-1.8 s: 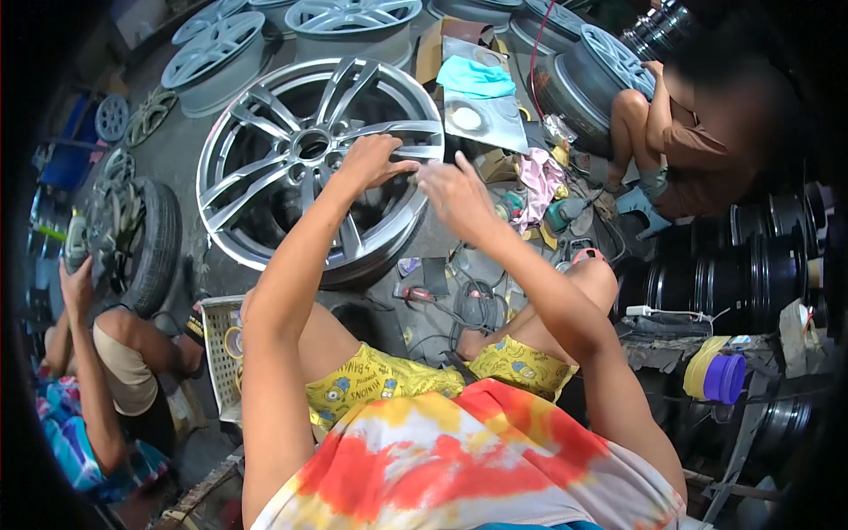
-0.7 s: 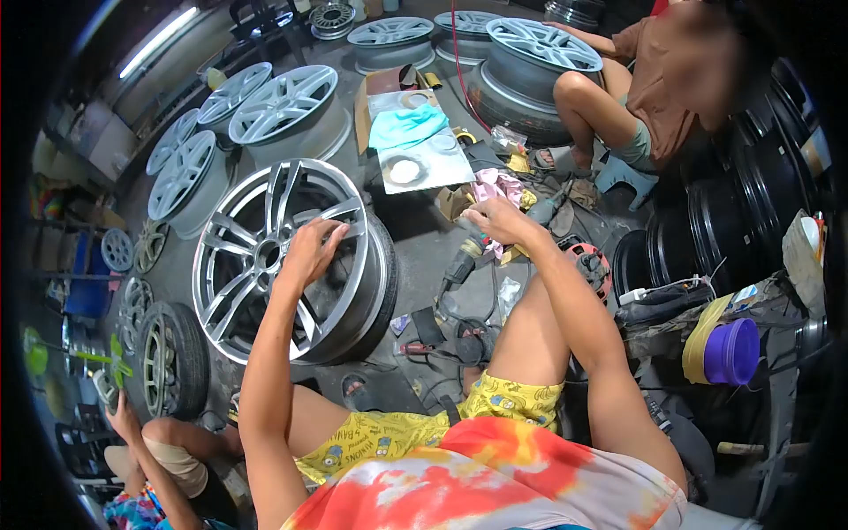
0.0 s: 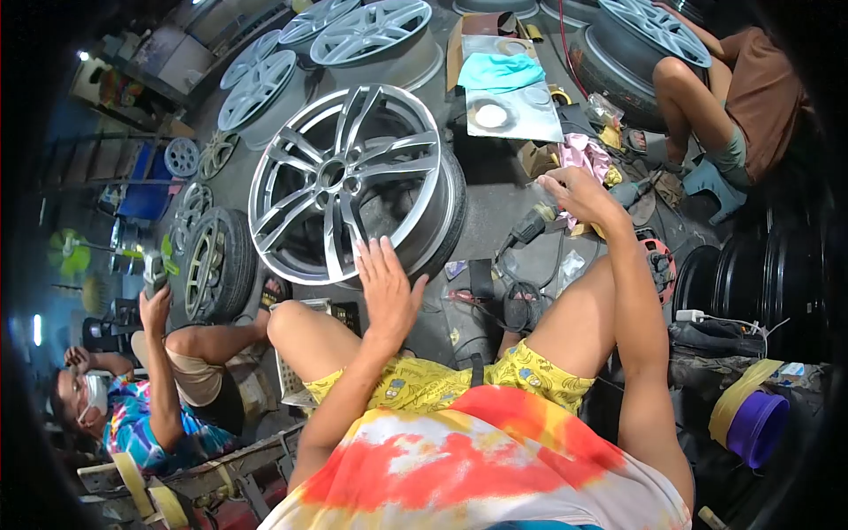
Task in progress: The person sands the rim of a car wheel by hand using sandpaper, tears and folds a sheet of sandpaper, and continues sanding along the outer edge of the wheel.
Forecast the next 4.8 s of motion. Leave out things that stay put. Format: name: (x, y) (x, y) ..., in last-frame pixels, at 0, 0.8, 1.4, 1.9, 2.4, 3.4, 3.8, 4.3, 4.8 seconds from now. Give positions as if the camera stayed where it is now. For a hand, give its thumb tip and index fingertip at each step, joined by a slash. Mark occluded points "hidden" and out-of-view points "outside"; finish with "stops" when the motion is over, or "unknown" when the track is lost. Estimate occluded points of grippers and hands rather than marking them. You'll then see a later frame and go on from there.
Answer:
folded grey sandpaper: (545, 193) (543, 183) (532, 187) (516, 183) (499, 167) (472, 253) (460, 232) (444, 191) (438, 177)
left hand: (423, 273)/(383, 236) (432, 245)/(395, 211) (470, 217)/(443, 180) (474, 216)/(463, 193) (390, 202)/(386, 203) (396, 217)/(396, 214) (427, 228)/(420, 214) (437, 218)/(426, 202) (424, 194)/(416, 185)
right hand: (541, 177)/(549, 187) (541, 168)/(545, 173) (528, 172)/(539, 179) (512, 168)/(519, 169) (514, 161)/(514, 160) (464, 251)/(467, 248) (480, 220)/(477, 214) (455, 169)/(451, 171) (448, 176)/(450, 170)

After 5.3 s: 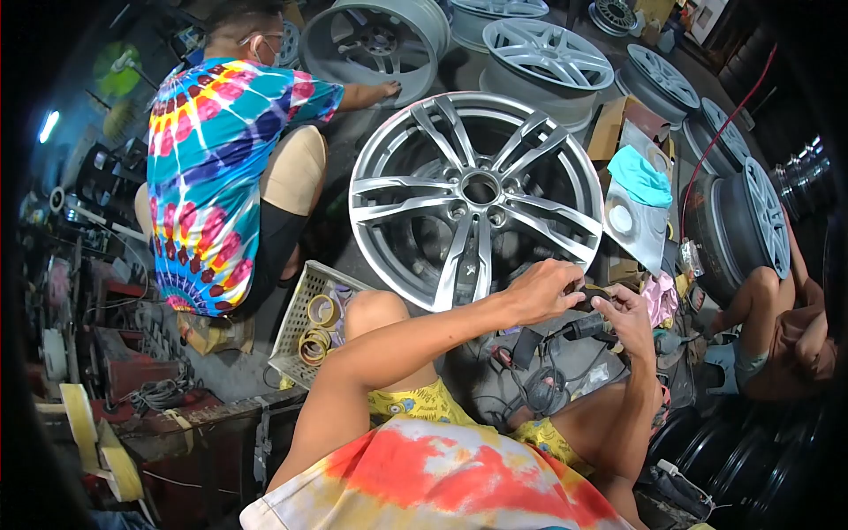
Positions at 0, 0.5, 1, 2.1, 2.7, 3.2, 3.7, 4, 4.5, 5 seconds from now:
folded grey sandpaper: (594, 291) (594, 301) (597, 305) (596, 313) (599, 308) (614, 305) (615, 302) (607, 274) (621, 284) (610, 278)
left hand: (581, 296)/(573, 284) (581, 303)/(574, 291) (586, 302)/(580, 293) (585, 308)/(575, 300) (582, 305)/(576, 295) (583, 307)/(573, 300) (582, 309)/(571, 303) (586, 286)/(575, 290) (588, 284)/(572, 289) (566, 321)/(568, 268)
right hand: (594, 297)/(597, 298) (593, 305)/(597, 305) (589, 308)/(593, 302) (583, 318)/(587, 315) (587, 312)/(591, 309) (598, 306)/(603, 303) (598, 308)/(601, 296) (599, 309)/(632, 259) (621, 295)/(629, 285) (609, 291)/(619, 293)

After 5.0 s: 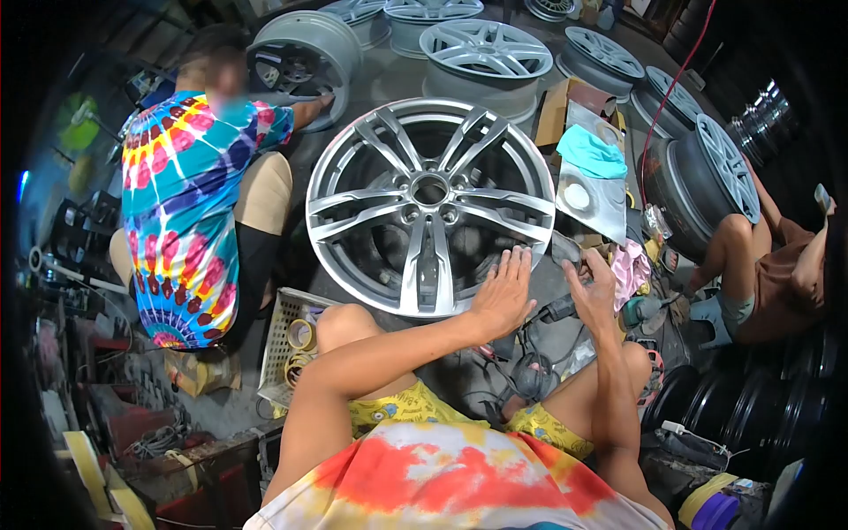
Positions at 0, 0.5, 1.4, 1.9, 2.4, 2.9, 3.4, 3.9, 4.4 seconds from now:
folded grey sandpaper: (566, 249) (568, 251) (573, 261) (574, 264) (567, 271) (528, 280) (529, 259) (503, 285) (530, 256)
left hand: (532, 299)/(524, 248) (537, 296)/(534, 252) (536, 277)/(542, 241) (539, 272)/(536, 250) (494, 232)/(488, 205) (499, 232)/(495, 203) (504, 236)/(492, 188) stops
right hand: (568, 261)/(578, 262) (571, 262)/(579, 252) (575, 270)/(582, 261) (577, 274)/(583, 261) (574, 283)/(575, 263) (525, 296)/(527, 274) (527, 280)/(526, 258) (516, 295)/(514, 279) (527, 280)/(524, 266)

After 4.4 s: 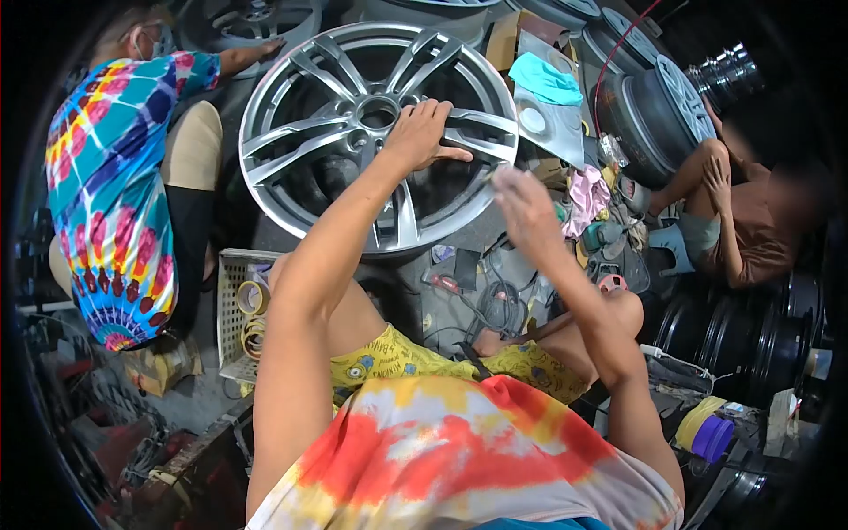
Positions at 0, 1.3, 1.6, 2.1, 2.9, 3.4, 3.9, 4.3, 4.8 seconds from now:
folded grey sandpaper: (501, 174) (481, 185) (488, 184) (493, 173) (471, 196) (462, 205) (472, 184) (476, 178) (452, 207)
left hand: (469, 157)/(448, 103) (465, 153)/(443, 101) (469, 155)/(446, 100) (468, 154)/(444, 101) (467, 152)/(443, 100) (468, 153)/(443, 102) (444, 136)/(432, 108) (407, 138)/(397, 120) (409, 139)/(398, 127)
right hand: (499, 200)/(495, 184) (489, 201)/(482, 182) (491, 203)/(488, 182) (492, 198)/(489, 178) (481, 200)/(476, 188) (463, 210)/(465, 204) (465, 199)/(468, 191) (482, 196)/(468, 185) (461, 221)/(447, 206)

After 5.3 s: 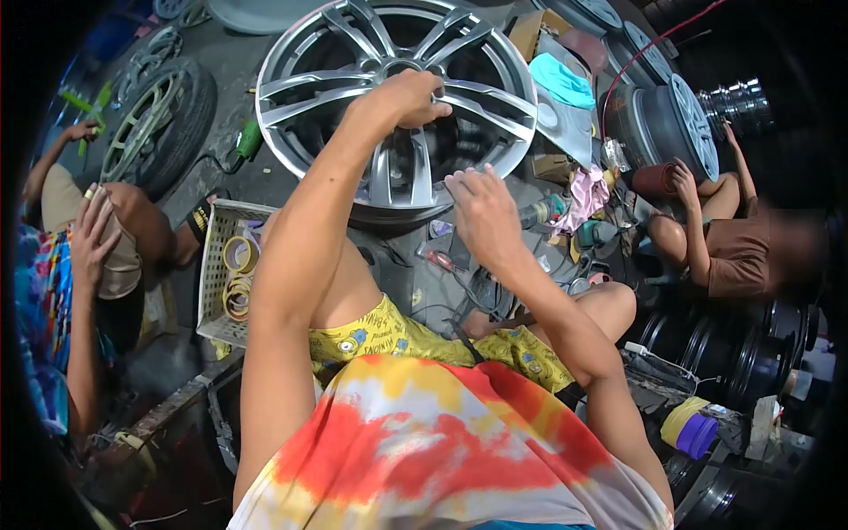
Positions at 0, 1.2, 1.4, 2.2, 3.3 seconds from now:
folded grey sandpaper: (453, 183) (499, 161) (477, 177) (511, 149) (492, 175)
left hand: (448, 105)/(435, 91) (444, 108)/(434, 94) (445, 112)/(434, 99) (446, 115)/(435, 101) (497, 157)/(472, 169)
right hand: (459, 207)/(448, 178) (514, 181)/(497, 160) (498, 186)/(484, 170) (513, 178)/(498, 154) (504, 197)/(492, 170)

